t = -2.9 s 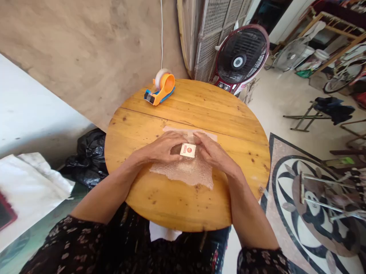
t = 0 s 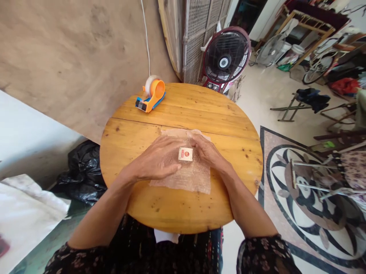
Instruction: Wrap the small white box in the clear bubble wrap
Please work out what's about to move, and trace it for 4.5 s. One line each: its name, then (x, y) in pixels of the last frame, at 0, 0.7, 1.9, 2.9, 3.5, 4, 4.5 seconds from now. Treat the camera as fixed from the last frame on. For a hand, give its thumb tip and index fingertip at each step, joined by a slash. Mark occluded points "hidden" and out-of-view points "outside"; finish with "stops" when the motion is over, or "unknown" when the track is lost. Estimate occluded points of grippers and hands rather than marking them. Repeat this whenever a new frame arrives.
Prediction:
clear bubble wrap sheet: (183, 161) (188, 158) (192, 150) (190, 150) (189, 156) (185, 156) (183, 153)
left hand: (180, 166)/(191, 147) (184, 178)/(184, 178) (188, 152)/(188, 153) (187, 153)/(186, 154) (187, 156)/(184, 157) (177, 156)/(174, 150) (174, 164)/(161, 152)
right hand: (198, 146)/(186, 134) (197, 145)/(190, 130) (203, 139)/(194, 131) (192, 155)/(192, 152) (192, 154)/(194, 156) (187, 156)/(191, 156) (188, 158)/(183, 137)

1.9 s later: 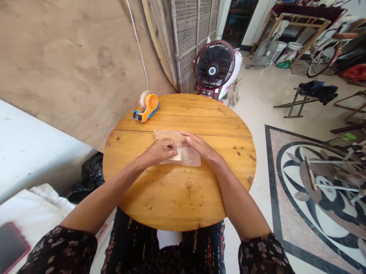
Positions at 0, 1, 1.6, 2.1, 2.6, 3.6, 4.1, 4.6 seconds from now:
clear bubble wrap sheet: (179, 150) (178, 151) (176, 156) (175, 157) (173, 154) (175, 153) stops
left hand: (175, 152)/(176, 153) (174, 153)/(173, 154) (174, 155)/(172, 157) (165, 156)/(164, 152) (163, 164)/(154, 155) (173, 160)/(170, 158) (175, 162)/(171, 160) (177, 160)/(175, 159)
right hand: (187, 139)/(181, 133) (180, 155)/(181, 152) (178, 153)/(182, 155) (175, 156)/(180, 157) (176, 157)/(171, 139) stops

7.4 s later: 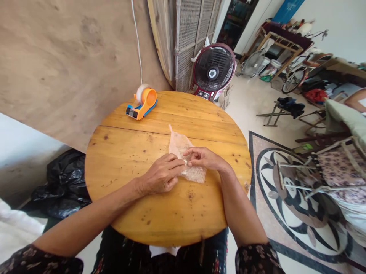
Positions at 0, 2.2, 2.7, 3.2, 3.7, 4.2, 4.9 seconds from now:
clear bubble wrap sheet: (185, 156) (180, 158) (176, 157) (175, 154) (174, 149) (174, 152) (176, 149)
left hand: (175, 173)/(187, 170) (177, 176)/(188, 174) (175, 173)/(184, 169) (173, 174)/(183, 171) (174, 175)/(182, 174) (180, 172)/(179, 177) (184, 167)/(178, 174)
right hand: (189, 165)/(184, 157) (186, 162)/(187, 154) (186, 163)/(188, 155) (185, 168)/(186, 146) (185, 166)/(181, 139) (188, 156)/(184, 132) (184, 139)/(182, 136)

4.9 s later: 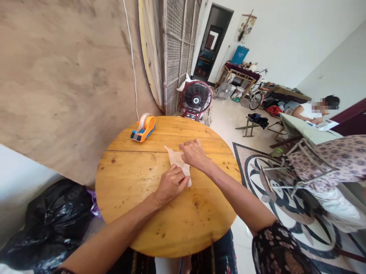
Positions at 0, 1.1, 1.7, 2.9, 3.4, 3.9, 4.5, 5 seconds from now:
clear bubble wrap sheet: (179, 163) (183, 161) (184, 163) (186, 166) stops
left hand: (188, 176)/(183, 184) (191, 173)/(185, 182) (187, 176)/(184, 175) (187, 175)/(186, 175) (187, 176)/(189, 170) (188, 176)/(191, 162) (189, 175)/(189, 169) (188, 176)/(188, 167)
right hand: (184, 154)/(182, 151) (183, 153)/(186, 153) (186, 151)/(185, 151) (183, 147)/(184, 150) (182, 147)/(184, 150) (181, 147)/(183, 149) (181, 147)/(184, 150) (184, 146)/(184, 148)

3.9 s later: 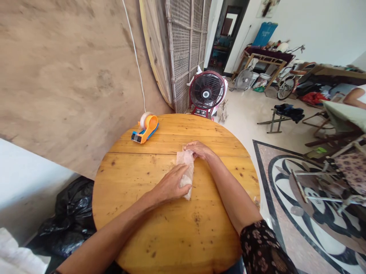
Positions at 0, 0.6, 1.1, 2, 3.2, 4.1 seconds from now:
left hand: (187, 185)/(192, 167) (188, 184)/(190, 176) (188, 184)/(189, 173) (187, 183)/(188, 170) (188, 184)/(188, 183) (188, 183)/(188, 183)
right hand: (183, 149)/(185, 151) (183, 149)/(186, 152) (185, 148)/(187, 150) (188, 175)/(181, 176) (188, 158)/(193, 149) (187, 157)/(187, 160)

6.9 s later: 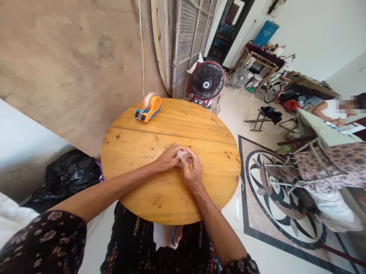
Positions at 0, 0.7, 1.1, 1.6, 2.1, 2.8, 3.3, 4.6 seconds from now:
left hand: (183, 156)/(185, 155) (179, 161)/(181, 156) (178, 162)/(182, 157) (176, 162)/(182, 159) (179, 160)/(180, 160) (179, 154)/(174, 155) (178, 150)/(177, 154) (183, 156)/(180, 139)
right hand: (184, 160)/(186, 150) (183, 166)/(180, 157) (184, 176)/(180, 164) (192, 168)/(185, 165) (189, 167)/(184, 164) (183, 167)/(185, 145) (183, 158)/(185, 147) (191, 151)/(190, 144)

